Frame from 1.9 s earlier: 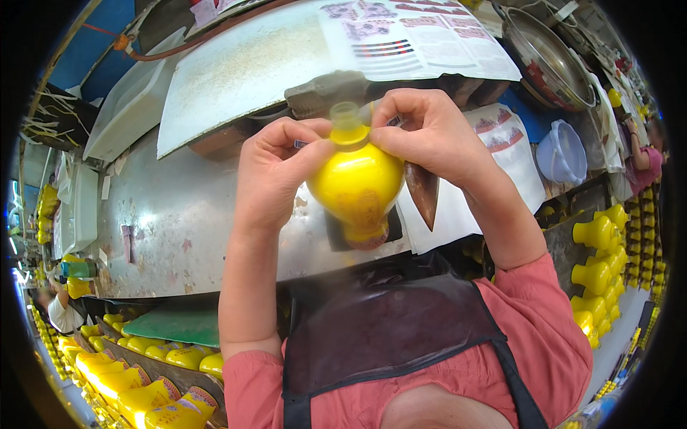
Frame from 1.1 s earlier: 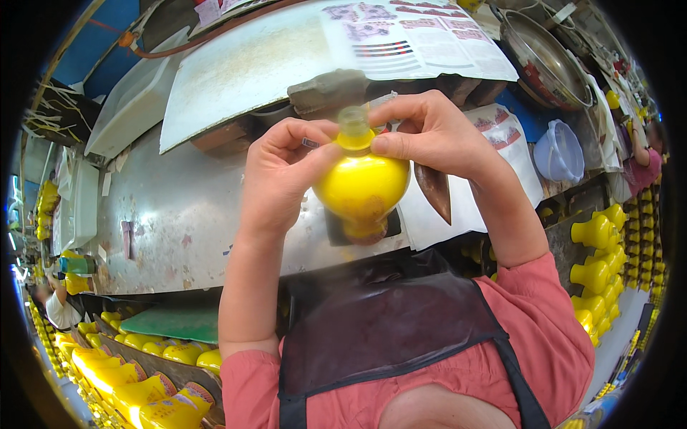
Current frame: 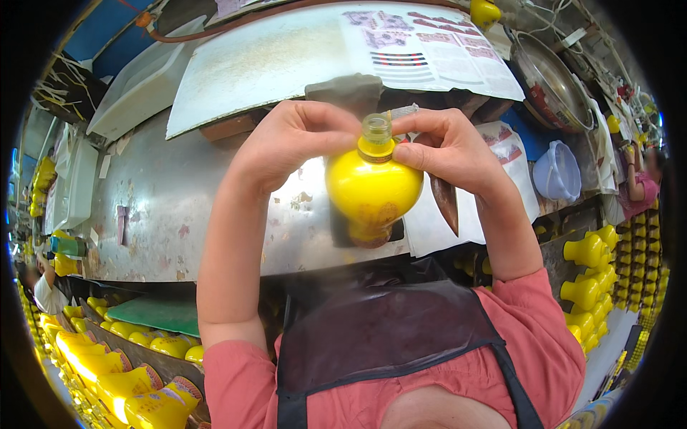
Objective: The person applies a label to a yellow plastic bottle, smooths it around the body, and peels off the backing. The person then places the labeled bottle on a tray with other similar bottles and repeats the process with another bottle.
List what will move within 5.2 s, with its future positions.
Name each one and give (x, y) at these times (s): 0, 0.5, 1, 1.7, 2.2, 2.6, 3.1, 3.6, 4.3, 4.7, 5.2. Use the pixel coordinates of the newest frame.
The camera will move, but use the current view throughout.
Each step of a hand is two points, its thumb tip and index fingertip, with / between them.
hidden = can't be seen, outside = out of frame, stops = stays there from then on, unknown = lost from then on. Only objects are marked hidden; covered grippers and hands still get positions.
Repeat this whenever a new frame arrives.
yellow bottle with decals: (374, 186) (373, 186) (378, 190) (379, 207) (379, 215) (379, 208) (369, 198) (372, 194) (378, 185) stops
brown pointed scraper: (445, 202) (444, 201) (442, 209) (428, 241) (423, 242) (429, 232) (426, 221) (427, 217) (426, 210) (418, 211) (416, 212)
left hand: (351, 140)/(358, 132) (355, 165)/(351, 146) (356, 160)/(372, 137) (383, 168)/(370, 149) (373, 181)/(363, 168) (374, 179)/(361, 162) (346, 178)/(352, 136) (356, 171)/(357, 133) (357, 156)/(362, 114) (362, 152)/(364, 108) (360, 150)/(366, 110)
right hand: (395, 153)/(382, 139) (396, 149)/(381, 137) (397, 155)/(387, 141) (402, 169)/(402, 166) (401, 171)/(400, 161) (409, 164)/(404, 155) (382, 162)/(381, 142) (389, 157)/(377, 139) (396, 144)/(391, 132) (388, 142)/(394, 140) (391, 143)/(394, 139)

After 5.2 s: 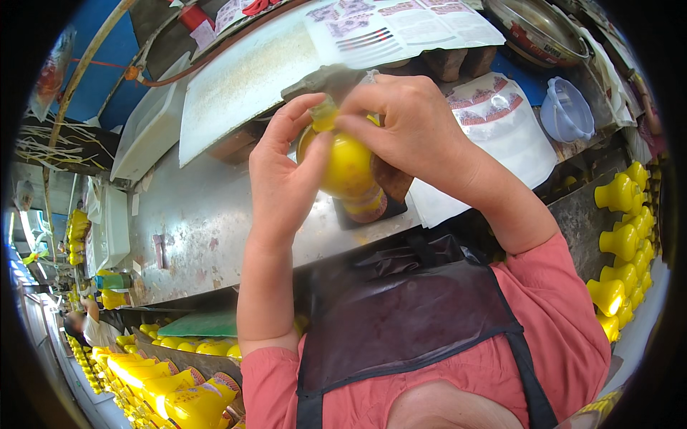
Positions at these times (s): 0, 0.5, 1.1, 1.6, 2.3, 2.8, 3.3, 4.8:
brown pointed scraper: (392, 180) (400, 178) (398, 183) (408, 171) (404, 219) (412, 209) (403, 177) (406, 225)
left hand: (324, 136)/(320, 99) (331, 135)/(320, 99) (319, 131)/(319, 93) (319, 117)/(322, 102) (327, 125)/(321, 115) (320, 126)/(312, 110) (322, 145)/(307, 103) (325, 134)/(314, 121)
right hand: (346, 122)/(353, 117) (350, 114)/(349, 107) (344, 126)/(346, 106) (352, 118)/(343, 102) (371, 170)/(346, 159) (372, 154)/(353, 139) (335, 135)/(331, 121) (367, 177)/(341, 166)

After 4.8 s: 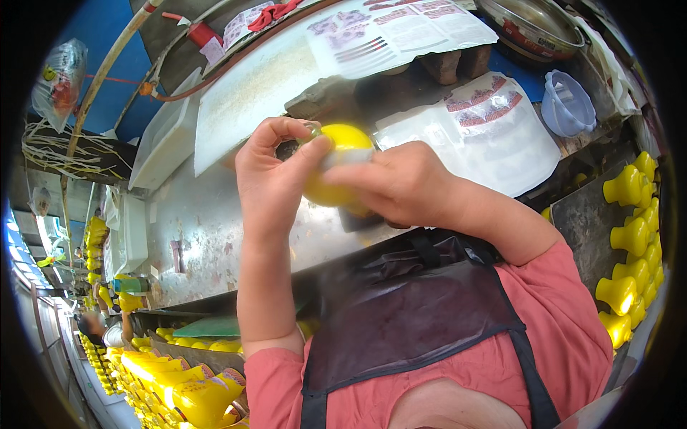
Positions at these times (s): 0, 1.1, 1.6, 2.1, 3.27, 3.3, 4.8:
yellow bottle with decals: (338, 169) (338, 171) (341, 173) (328, 172) (341, 161) (341, 161) (353, 164)
brown pointed scraper: (397, 223) (390, 172) (393, 175) (389, 212) hidden hidden (410, 195)
left hand: (320, 142)/(309, 132) (312, 148)/(299, 115) (316, 151)/(303, 117) (281, 134)/(297, 119) (299, 155)/(303, 122) (300, 155)/(304, 123) (313, 127)/(318, 104)
right hand: (360, 180)/(334, 170) (323, 138)/(331, 127) (325, 144)/(334, 129) (331, 156)/(315, 142) (350, 182)/(327, 180) (349, 180)/(326, 178) (375, 130)/(365, 122)

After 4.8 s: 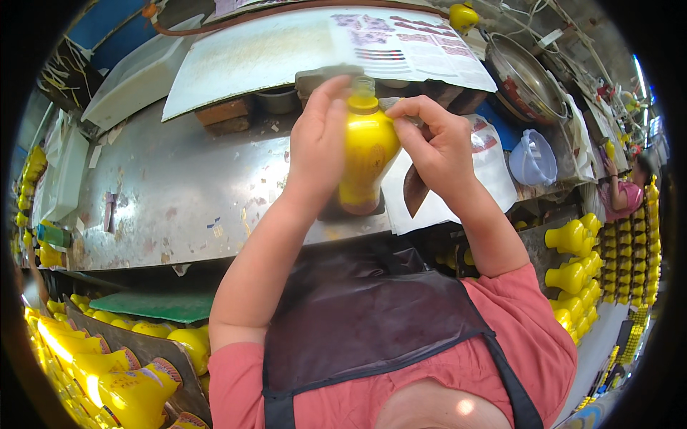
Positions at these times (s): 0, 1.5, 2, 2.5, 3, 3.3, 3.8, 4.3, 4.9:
yellow bottle with decals: (364, 148) (390, 161) (396, 180) (270, 300) outside outside outside outside hidden
brown pointed scraper: (414, 190) (452, 151) (454, 138) (410, 126) (316, 137) (313, 113) (316, 108) (333, 106) (415, 172)
left hand: (338, 100)/(344, 81) (391, 142)/(390, 115) (397, 147)/(384, 144) (239, 297)/(230, 306) unknown
right hand: (401, 123)/(393, 113) (405, 114)/(374, 95) (405, 108)/(361, 95) (354, 79)/(332, 96) (250, 90)/(242, 133) (258, 73)/(248, 108) (268, 82)/(259, 105) (284, 77)/(273, 101) (383, 90)/(385, 141)

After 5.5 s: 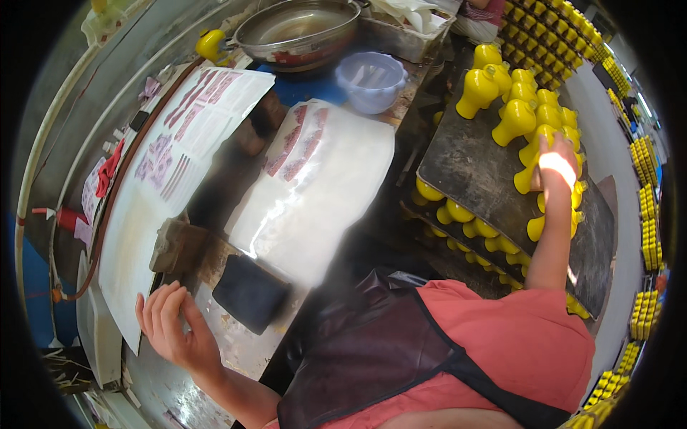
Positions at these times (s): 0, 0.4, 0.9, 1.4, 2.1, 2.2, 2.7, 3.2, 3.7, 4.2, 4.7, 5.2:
plain yellow bottle: (534, 176) (535, 173) (506, 165) (238, 255) (215, 267) (215, 267) (217, 268) (213, 277) (210, 278) (212, 273) (201, 276) (201, 276)
brown pointed scraper: (410, 240) (484, 210) (533, 187) (294, 241) (272, 295) (270, 293) (283, 287) (347, 200) (370, 188) (359, 165) (353, 164) (365, 182)
pink patterned decal strip: (307, 149) (307, 149) (307, 149) (307, 149) (307, 149) (307, 149) (307, 149) (307, 149) (312, 159) (309, 161) (306, 165) (324, 163)
left hand: (178, 294)/(180, 291) (220, 258)/(218, 255) (267, 266)/(261, 255) (270, 290)/(184, 257) (221, 281)/(184, 279) (219, 281)/(178, 284) (224, 279)/(187, 282) (217, 288)/(191, 282) (212, 291)/(186, 285) (218, 285)/(186, 290) (299, 215)/(280, 194) (321, 174)/(313, 159)
right hand: (539, 133)/(552, 132) (550, 148)/(558, 152) (521, 147)/(528, 143) (221, 213)/(209, 193) (234, 274)/(207, 233) (236, 275)/(206, 238) (238, 275)/(223, 239) (314, 173)/(308, 163) (345, 155)/(337, 145) (331, 145)/(333, 142) (328, 140)/(331, 139) (338, 151)/(341, 150)

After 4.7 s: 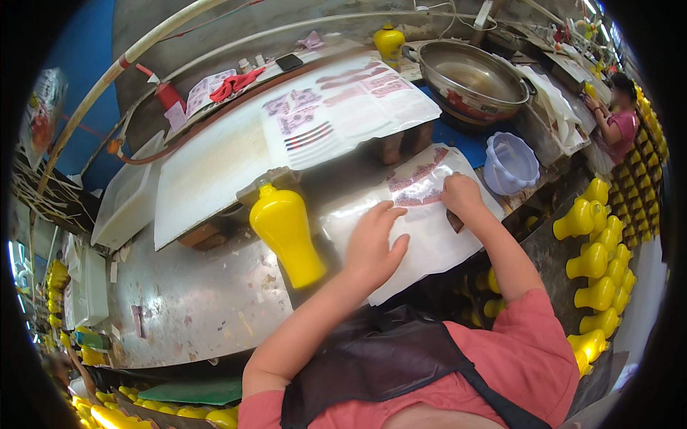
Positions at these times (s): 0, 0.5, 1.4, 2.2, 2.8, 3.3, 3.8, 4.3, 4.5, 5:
brown pointed scraper: (454, 221) (461, 244) (454, 267) (378, 303) (361, 297) (374, 274) (354, 290) (352, 299) stops
pink patterned decal strip: (418, 197) (440, 207) (422, 233) (309, 281) (305, 276) (315, 269) (310, 274) (301, 275) stops
left hand: (403, 239)/(398, 211) (429, 214)/(429, 198) (420, 239)/(417, 239) (276, 292)/(273, 293) (274, 277)/(273, 277) (300, 271)/(279, 251) (301, 272)/(280, 253) (290, 272)/(281, 252) (290, 271)/(283, 253) (298, 277)/(289, 252)
right hand: (447, 189)/(449, 189) (457, 205)/(459, 205) (439, 216)/(413, 236) (350, 254)/(351, 245) (336, 256)/(340, 242) (352, 236)/(364, 209) (319, 254)/(320, 218) (319, 269)/(317, 221) (315, 271)/(315, 220) (314, 275)/(318, 224)

